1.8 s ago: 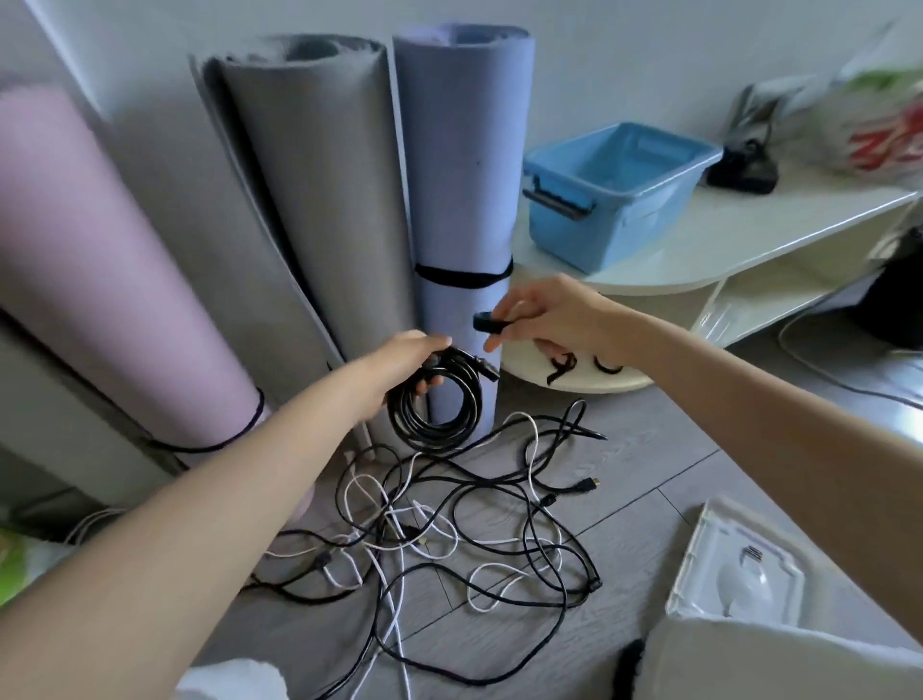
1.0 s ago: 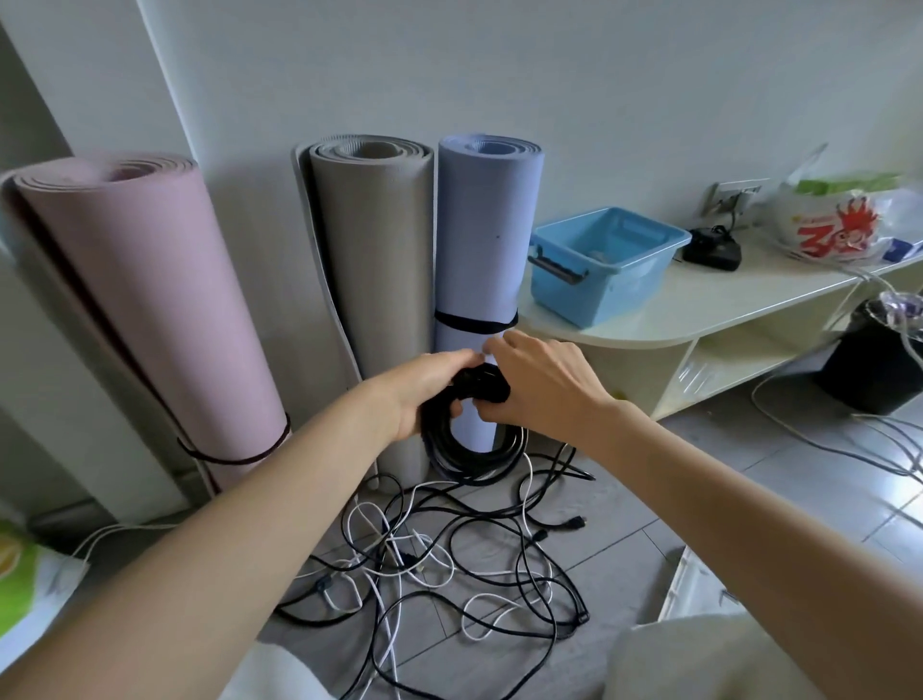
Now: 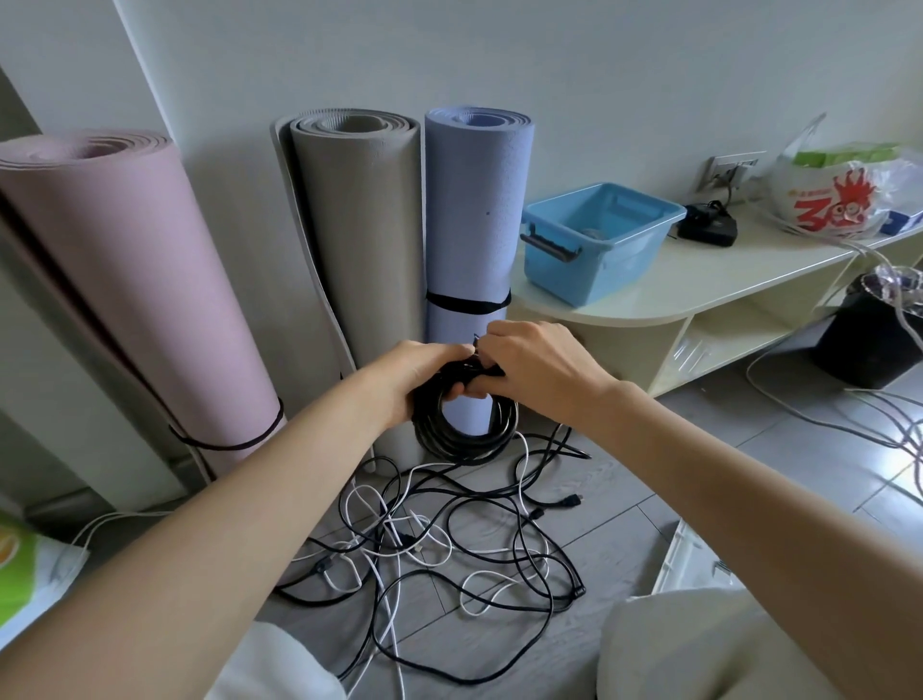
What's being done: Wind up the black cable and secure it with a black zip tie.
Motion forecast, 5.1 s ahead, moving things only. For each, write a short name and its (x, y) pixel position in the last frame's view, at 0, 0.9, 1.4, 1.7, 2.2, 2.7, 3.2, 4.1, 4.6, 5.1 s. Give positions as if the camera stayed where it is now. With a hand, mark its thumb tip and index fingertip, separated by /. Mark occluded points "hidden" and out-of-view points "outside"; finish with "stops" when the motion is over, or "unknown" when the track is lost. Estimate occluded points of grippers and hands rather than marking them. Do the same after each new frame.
coiled black cable: (464, 411) (480, 418) (475, 430) (486, 434) (494, 411) (497, 396) (496, 372) (478, 353) (479, 370) (496, 372)
black cable tie strap: (476, 351) (516, 349) (515, 350) (531, 348) (540, 344) (522, 343) (505, 345) (481, 349) (487, 311) (509, 328)
left hand: (476, 353)/(481, 368) (498, 356)/(502, 375) (492, 368)/(494, 386) (504, 365)/(495, 373) (508, 388)/(503, 367) (512, 367)/(505, 347) (504, 341)/(502, 323) (479, 314)/(464, 309) (480, 325)/(475, 322) (502, 347)/(494, 323)
right hand: (465, 384)/(491, 366) (500, 370)/(503, 366) (492, 375)/(495, 364) (509, 369)/(513, 363) (511, 348)/(526, 349) (506, 339)/(498, 347) (512, 356)/(500, 356) (486, 346)/(462, 293) (475, 317)/(487, 317) (494, 313)/(499, 317)

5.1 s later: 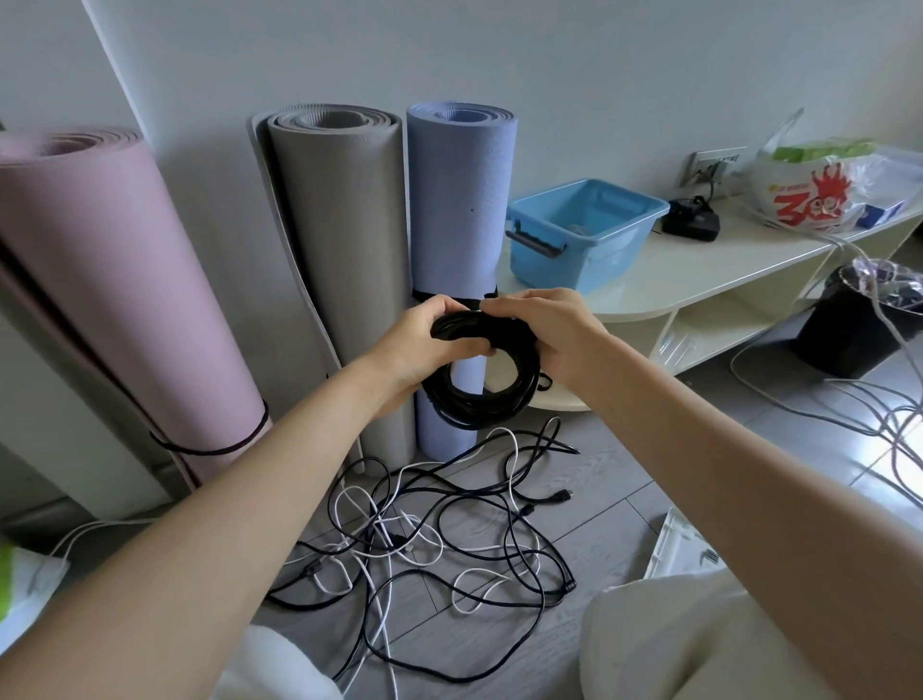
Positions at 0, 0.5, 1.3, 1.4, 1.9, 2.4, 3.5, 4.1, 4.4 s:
coiled black cable: (482, 369) (480, 380) (477, 294) (486, 295) (546, 219) (572, 202) hidden hidden (574, 230)
black cable tie strap: (495, 325) (503, 338) (518, 284) (527, 286) (590, 217) (595, 197) hidden hidden hidden
long black cable with connectors: (477, 559) (477, 559) (477, 559) (477, 559) (477, 559) (477, 559) (471, 579) (460, 529) (479, 424)
left hand: (487, 344)/(479, 321) (498, 362)/(485, 333) (459, 316)/(456, 312) (466, 316)/(464, 317) (529, 233)/(518, 248) (528, 242)/(541, 226) (429, 480)/(442, 491) (442, 432)/(441, 430) (443, 322)/(445, 360)
right hand: (479, 310)/(484, 314) (488, 320)/(496, 337) (502, 304)/(499, 281) (509, 306)/(513, 283) (576, 227)/(594, 198) (607, 205)/(604, 191) (501, 518)/(499, 518) (450, 435)/(433, 436) (473, 308)/(469, 311)

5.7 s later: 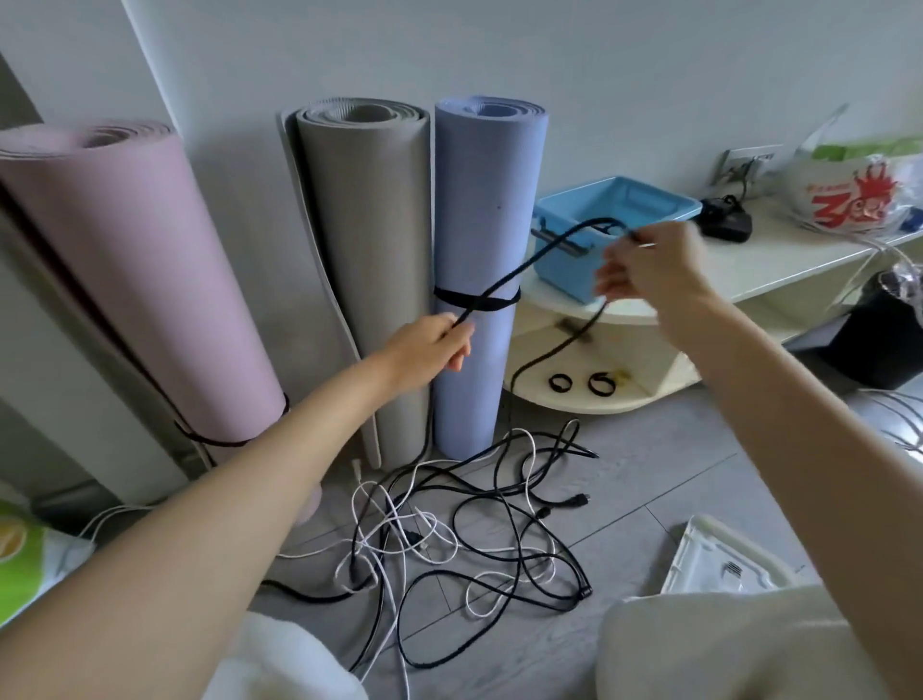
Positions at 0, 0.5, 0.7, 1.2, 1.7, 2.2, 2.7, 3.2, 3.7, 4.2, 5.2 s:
long black cable with connectors: (534, 339) (529, 339) (526, 359) (548, 363) (468, 378) (452, 368) (505, 348) (506, 358) (428, 331) (484, 371) (400, 341)
left hand: (471, 320)/(463, 356) (471, 330)/(463, 361) (477, 340)/(468, 369) (502, 263)/(520, 299) (460, 266)/(443, 245) (442, 302)/(441, 277) (542, 309)/(585, 316) (544, 298)/(610, 323) (396, 224)/(412, 209) (504, 337)/(514, 337) (389, 259)/(397, 249)
right hand: (618, 253)/(605, 262) (607, 258)/(595, 267) (555, 342)/(533, 299) (567, 333)/(555, 357) (467, 386)/(470, 399) (479, 355)/(511, 358) (555, 235)/(570, 265) (591, 238)/(612, 264) (472, 358)/(506, 399) (538, 280)/(574, 291) (452, 375)/(492, 405)

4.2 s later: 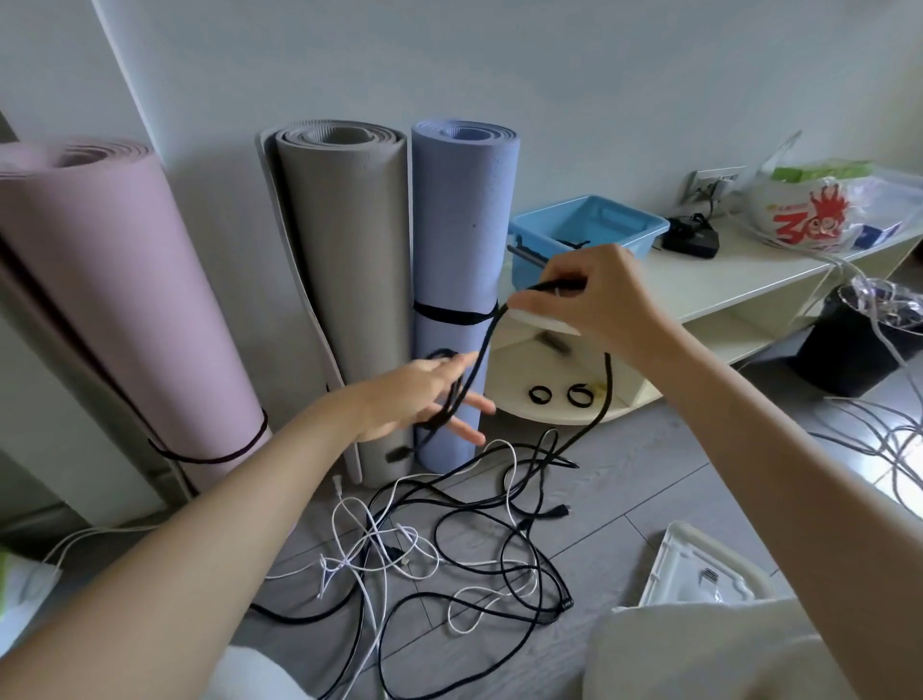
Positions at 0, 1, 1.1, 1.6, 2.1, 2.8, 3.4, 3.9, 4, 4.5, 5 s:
long black cable with connectors: (461, 384) (377, 356) (373, 360) (511, 402) (440, 303) (474, 414) (461, 367) (466, 304) (466, 301) (420, 322) (435, 369)
left hand: (477, 350)/(488, 351) (365, 276)/(374, 266) (364, 289)/(369, 282) (530, 336)/(583, 365) (412, 229)/(451, 231) (548, 450)/(560, 389) (491, 366)/(526, 364) (447, 236)/(460, 274) (458, 236)/(462, 265) (422, 265)/(444, 292) (457, 315)/(469, 380)
right hand: (508, 296)/(542, 306) (426, 388)/(465, 417) (433, 378)/(481, 401) (513, 286)/(564, 323) (473, 328)/(507, 383) (500, 282)/(533, 336) (472, 306)/(477, 361) (491, 246)/(473, 280) (501, 241)/(480, 287) (445, 392)/(462, 396) (474, 320)/(485, 318)

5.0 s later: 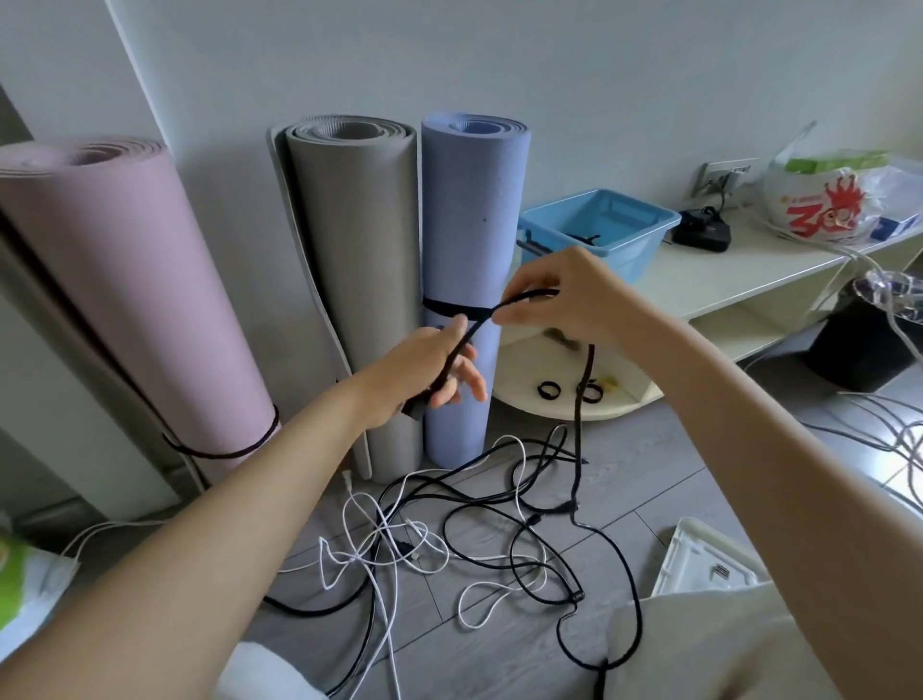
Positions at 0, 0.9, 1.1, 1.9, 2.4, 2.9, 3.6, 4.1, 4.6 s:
long black cable with connectors: (447, 364) (489, 311) (486, 313) (407, 321) (497, 368) (386, 287) (450, 364) (447, 383) (468, 354)
left hand: (468, 310)/(481, 374) (483, 257)/(500, 315) (475, 248)/(492, 291) (413, 266)/(420, 301) (505, 292)/(504, 345) (371, 232)/(377, 253) (477, 322)/(467, 354) (489, 367)/(485, 388) (484, 306)/(476, 327)
right hand: (486, 315)/(497, 312) (511, 274)/(517, 293) (500, 274)/(498, 296) (469, 367)/(475, 384) (505, 296)/(539, 314) (460, 381)/(487, 385) (472, 368)/(488, 358) (482, 371)/(477, 375) (476, 305)/(481, 299)

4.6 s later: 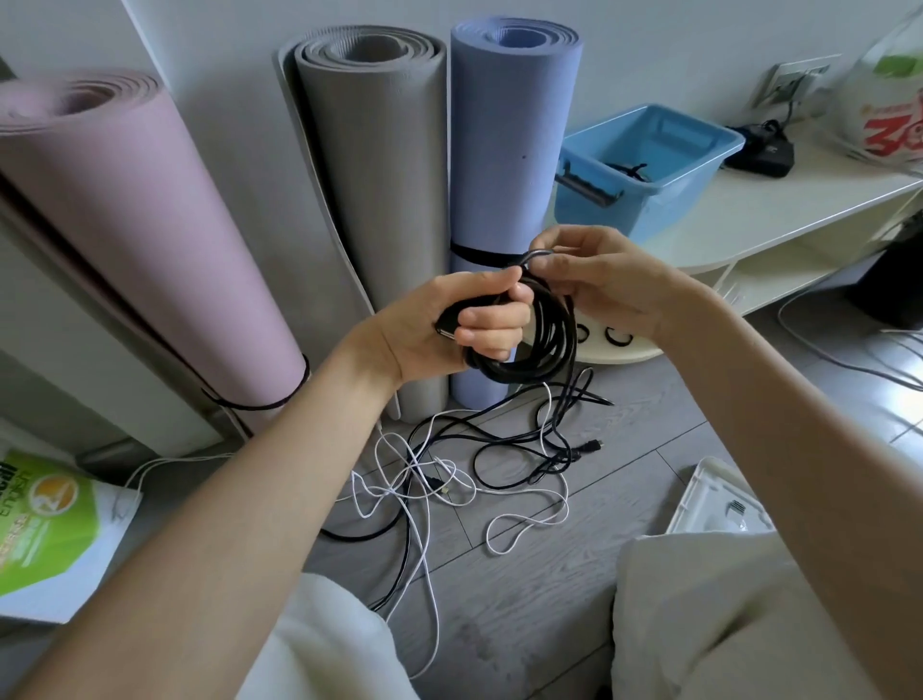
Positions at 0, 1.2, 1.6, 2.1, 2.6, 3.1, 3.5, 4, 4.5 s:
long black cable with connectors: (516, 329) (500, 340) (495, 257) (431, 288) (525, 343) (415, 246) (458, 312) (512, 299) (440, 258)
left hand: (537, 279)/(527, 302) (522, 274)/(547, 340) (476, 197)/(548, 211) (440, 250)/(455, 268) (543, 288)/(555, 335) (401, 192)/(415, 217) (482, 272)/(485, 316) (523, 251)/(522, 283) (454, 217)/(465, 225)
right hand: (526, 275)/(529, 264) (542, 223)/(579, 267) (541, 247)/(549, 296) (479, 327)/(518, 341) (523, 228)/(564, 271) (500, 308)/(518, 352) (523, 252)/(543, 289) (542, 236)/(559, 270) (492, 317)/(512, 350)

